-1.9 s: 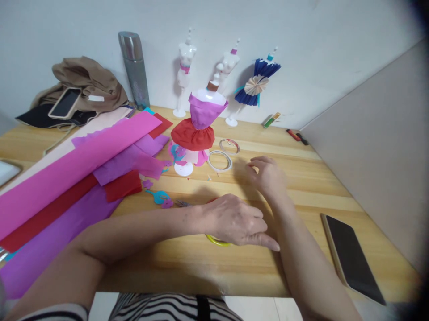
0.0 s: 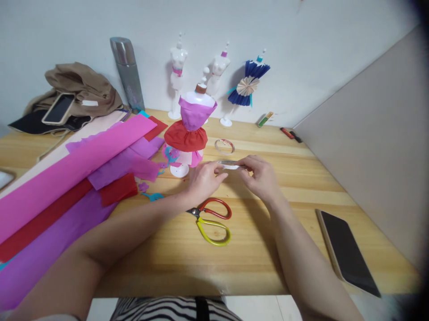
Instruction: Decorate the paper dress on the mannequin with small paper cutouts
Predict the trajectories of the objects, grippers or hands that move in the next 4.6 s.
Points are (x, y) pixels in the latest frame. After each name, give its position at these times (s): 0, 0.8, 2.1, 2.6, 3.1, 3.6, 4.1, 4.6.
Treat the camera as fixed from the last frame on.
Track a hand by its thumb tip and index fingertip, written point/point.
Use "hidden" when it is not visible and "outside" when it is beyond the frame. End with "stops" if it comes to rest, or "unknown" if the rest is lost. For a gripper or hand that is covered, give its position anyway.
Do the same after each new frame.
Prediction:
white tape roll: (230, 166) (232, 169) (229, 160) (231, 161) (230, 161) (231, 163) (233, 166) (224, 156)
right hand: (241, 169)/(234, 170) (240, 169)/(235, 170) (245, 156)/(253, 172) (224, 169)/(223, 170) (244, 156)/(253, 176) (239, 165)/(235, 155) (241, 162)/(238, 160) (230, 193)/(235, 192)

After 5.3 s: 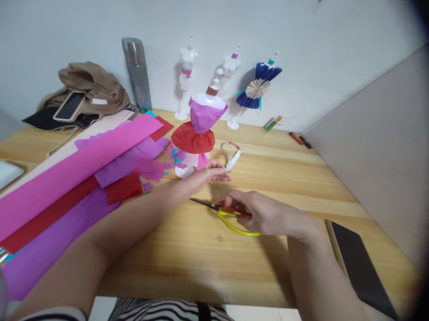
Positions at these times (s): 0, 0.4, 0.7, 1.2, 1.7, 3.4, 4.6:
white tape roll: (233, 161) (232, 162) (237, 162) (238, 162) (235, 160) (219, 165) (219, 165)
scissors with red and yellow handles: (227, 212) (244, 202) (265, 190) (249, 184) (245, 181) (220, 221) (218, 220)
left hand: (232, 170)/(226, 172) (230, 167)/(224, 171) (232, 168)/(225, 171) (235, 172)/(228, 175) (232, 168)/(227, 172) (284, 204)/(255, 201) (240, 186)/(232, 196)

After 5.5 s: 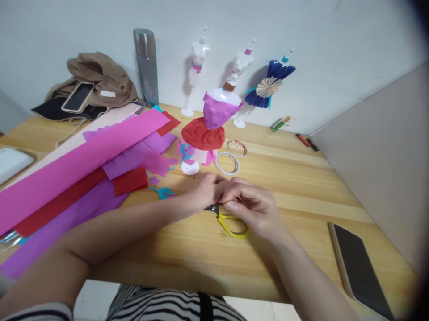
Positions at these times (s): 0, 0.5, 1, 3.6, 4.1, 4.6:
right hand: (225, 202)/(227, 210) (218, 195)/(222, 203) (216, 191)/(221, 195) (216, 190)/(207, 185) (230, 179)/(229, 197) (176, 195)/(170, 195)

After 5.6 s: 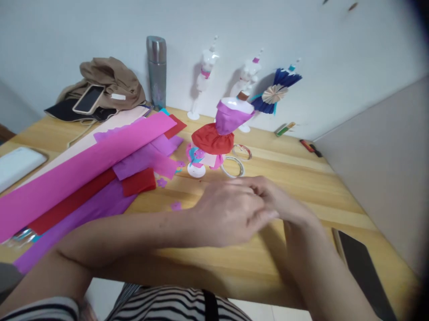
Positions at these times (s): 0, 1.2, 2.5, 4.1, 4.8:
scissors with red and yellow handles: (235, 213) (235, 213) (235, 213) (246, 238) (239, 234)
turquoise paper scrap: hidden (261, 183) (250, 190) (229, 185) (223, 182)
left hand: (276, 217)/(253, 231) (254, 188)/(246, 193) (250, 201)/(241, 203) (237, 185)/(228, 189) (228, 184)/(226, 190)
right hand: (230, 200)/(234, 203) (278, 179)/(256, 179) (245, 203)/(254, 203) (227, 239)/(219, 215) unknown

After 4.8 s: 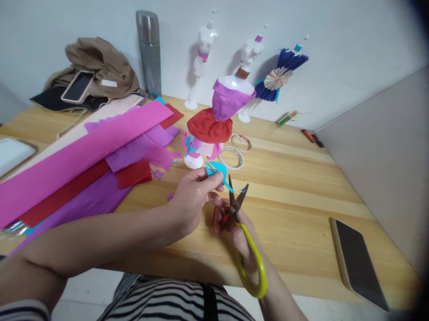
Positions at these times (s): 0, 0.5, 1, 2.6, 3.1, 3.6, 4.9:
scissors with red and yellow handles: (234, 223) (229, 220) (229, 219) (231, 212) (267, 200) (266, 197) (239, 217)
turquoise paper scrap: (218, 171) (216, 172) (215, 171) (222, 179) (227, 191) (232, 194) (228, 183)
left hand: (224, 173)/(222, 180) (223, 174)/(221, 181) (220, 174)/(219, 180) (235, 182)/(224, 194) (235, 197)/(233, 204) (245, 201)/(233, 208) (237, 193)/(228, 193)

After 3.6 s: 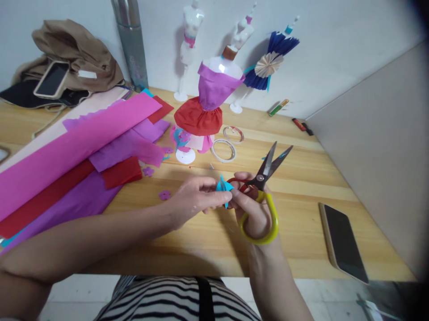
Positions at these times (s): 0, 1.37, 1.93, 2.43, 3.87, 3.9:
scissors with red and yellow handles: (258, 189) (231, 211) stops
turquoise paper scrap: (225, 188) (219, 177) (217, 174) (216, 174) stops
left hand: (237, 194)/(226, 202) (228, 187)/(220, 187) (221, 185)/(218, 186) (219, 185)/(217, 192) stops
right hand: (228, 187)/(236, 177) (226, 213)/(205, 204) (224, 216)/(206, 204) (222, 216)/(203, 202) (222, 214)/(205, 206) (223, 213)/(205, 207)

